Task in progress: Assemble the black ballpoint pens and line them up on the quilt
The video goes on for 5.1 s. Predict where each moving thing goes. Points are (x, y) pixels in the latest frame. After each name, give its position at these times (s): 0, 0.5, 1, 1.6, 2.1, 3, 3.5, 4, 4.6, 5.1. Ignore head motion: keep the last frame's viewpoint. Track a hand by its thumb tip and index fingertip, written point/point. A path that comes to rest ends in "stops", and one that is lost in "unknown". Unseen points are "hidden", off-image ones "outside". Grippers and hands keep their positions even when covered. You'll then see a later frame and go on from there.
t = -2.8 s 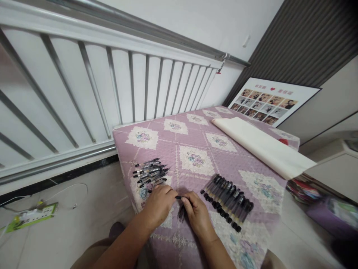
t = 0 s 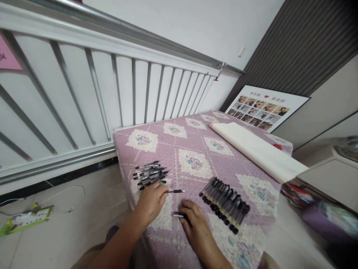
black ballpoint pen: (169, 192) (170, 197) (180, 205) (179, 210) (213, 220) (231, 219) (242, 218) stops
clear pen cap with black clip: (179, 216) (195, 206) (189, 208) (185, 212) hidden hidden hidden hidden hidden hidden
left hand: (165, 192)/(169, 193) (165, 196)/(169, 197) (171, 203)/(175, 205) (174, 210)/(180, 207) (174, 201)/(178, 199) (150, 180)/(151, 181) (151, 183)/(152, 181) (150, 182)/(151, 180) (154, 185)/(156, 184) (156, 186)/(156, 185)
right hand: (183, 218)/(178, 211) (196, 207)/(195, 202) (189, 211)/(186, 206) (185, 215)/(182, 209) (224, 213)/(217, 211) (195, 197)/(189, 193) (161, 193)/(160, 191) (165, 181)/(161, 181) (162, 186)/(160, 187) (184, 191)/(183, 191)

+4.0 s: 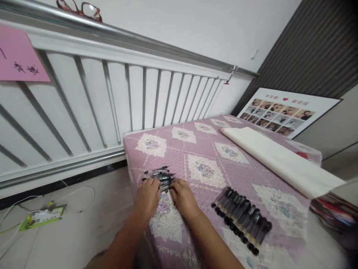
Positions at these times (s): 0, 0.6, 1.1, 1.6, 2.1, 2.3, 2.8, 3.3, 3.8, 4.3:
small silver pen tip: hidden hidden (195, 202) (199, 201) (196, 203) (193, 205) stops
left hand: (159, 189)/(160, 186) (163, 192)/(164, 191) (164, 193)/(164, 192) (172, 202)/(175, 203) (171, 203)/(174, 204) (171, 205)/(175, 205) (176, 205)/(179, 208) (175, 206)/(177, 207) stops
right hand: (174, 189)/(170, 188) (171, 194)/(169, 195) (194, 201)/(193, 201) (200, 202)/(198, 198) (197, 204)/(195, 201) (194, 206)/(192, 204) (192, 209)/(191, 207) stops

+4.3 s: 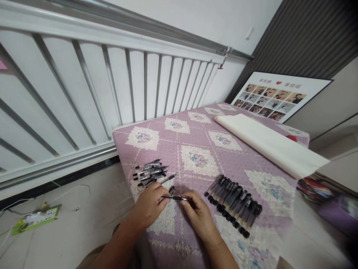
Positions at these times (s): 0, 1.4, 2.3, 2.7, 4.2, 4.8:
black ballpoint pen: (171, 197) (149, 187) (166, 191) (170, 193) (211, 208) (254, 221)
clear pen cap with black clip: (171, 191) (171, 191) (196, 185) (194, 189) (222, 191) hidden
small silver pen tip: (184, 199) hidden (179, 188) (181, 190) hidden hidden
left hand: (167, 198)/(169, 199) (155, 182)/(157, 181) (163, 193)/(168, 191) (165, 194)/(170, 194) (170, 190)/(173, 188) (151, 179)/(155, 176)
right hand: (183, 199)/(181, 199) (172, 196)/(173, 183) (192, 188)/(194, 186) (191, 187)/(196, 179) (222, 191)/(226, 180) (244, 191)/(247, 184)

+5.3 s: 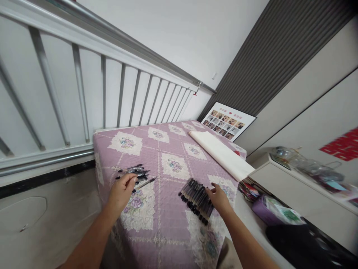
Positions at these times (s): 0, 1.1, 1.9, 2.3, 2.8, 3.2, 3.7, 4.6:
black ballpoint pen: hidden hidden (133, 167) (116, 159) (118, 159) (120, 160) (128, 162) (143, 175)
left hand: (135, 178)/(137, 177) (136, 181)/(139, 179) (129, 174)/(132, 169) (117, 166)/(116, 164) (120, 166)/(118, 165) (122, 167)/(120, 166) (127, 170)/(126, 168) (139, 177)/(141, 177)
right hand: (206, 187)/(209, 183) (174, 204)/(174, 192) (150, 202)/(150, 186) (125, 195)/(124, 178) (143, 196)/(140, 183) (153, 187)/(151, 181) (148, 174)/(147, 174) (164, 183)/(162, 178)

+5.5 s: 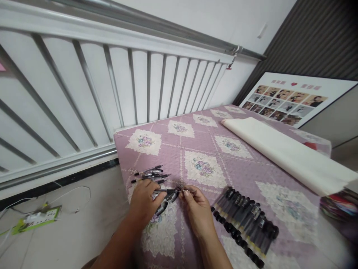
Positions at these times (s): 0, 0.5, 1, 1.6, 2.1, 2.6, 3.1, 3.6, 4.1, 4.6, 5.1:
black ballpoint pen: (166, 191) (167, 190) (168, 192) (168, 193) (168, 192) (167, 192) (167, 192) (165, 186) (160, 182) (163, 185) (165, 189)
clear pen cap with black clip: hidden hidden hidden hidden hidden hidden hidden (174, 196) (174, 198) (183, 188) (189, 192)
small silver pen tip: (182, 191) (181, 190) (181, 193) (180, 195) (179, 195) (179, 193) (179, 193) (178, 185) (173, 180) (176, 185) hidden
left hand: (162, 191)/(160, 191) (164, 190)/(162, 190) (166, 192)/(163, 192) (167, 194)/(164, 194) (166, 193)/(164, 194) (166, 193)/(164, 194) (165, 193)/(164, 193) (160, 187)/(160, 187) (156, 184)/(157, 183) (159, 187)/(159, 186) (163, 191)/(161, 190)
right hand: (184, 190)/(184, 188) (181, 192)/(180, 188) (180, 194)/(178, 191) (181, 195)/(180, 199) (180, 195)/(178, 195) (181, 195)/(179, 200) (182, 194)/(180, 191) (185, 191)/(181, 188) (175, 202)/(171, 194) (187, 192)/(184, 187) (185, 193)/(185, 189)

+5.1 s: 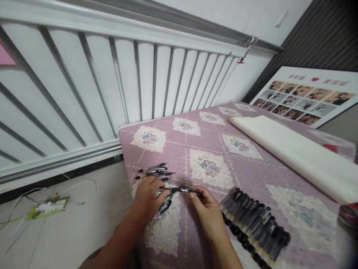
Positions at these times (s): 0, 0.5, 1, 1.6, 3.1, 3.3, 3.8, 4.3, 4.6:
black ballpoint pen: (169, 188) (176, 194) (178, 198) (210, 195) (222, 197) stops
clear pen cap with black clip: (194, 192) (187, 197) (185, 200) hidden (228, 190) stops
left hand: (167, 189)/(165, 188) (172, 194)/(170, 193) (173, 197)/(177, 189) (167, 192)/(175, 189) (158, 183)/(162, 183) (159, 188)/(163, 190) (165, 203)/(163, 204) (164, 200)/(163, 200) (163, 193)/(164, 196)
right hand: (190, 192)/(190, 189) (182, 197)/(181, 194) (182, 201)/(177, 194) (221, 198)/(217, 197) (185, 204)/(181, 204) (174, 199)/(169, 199) (173, 199)/(169, 198) (181, 192)/(181, 190) (189, 189)/(188, 185)

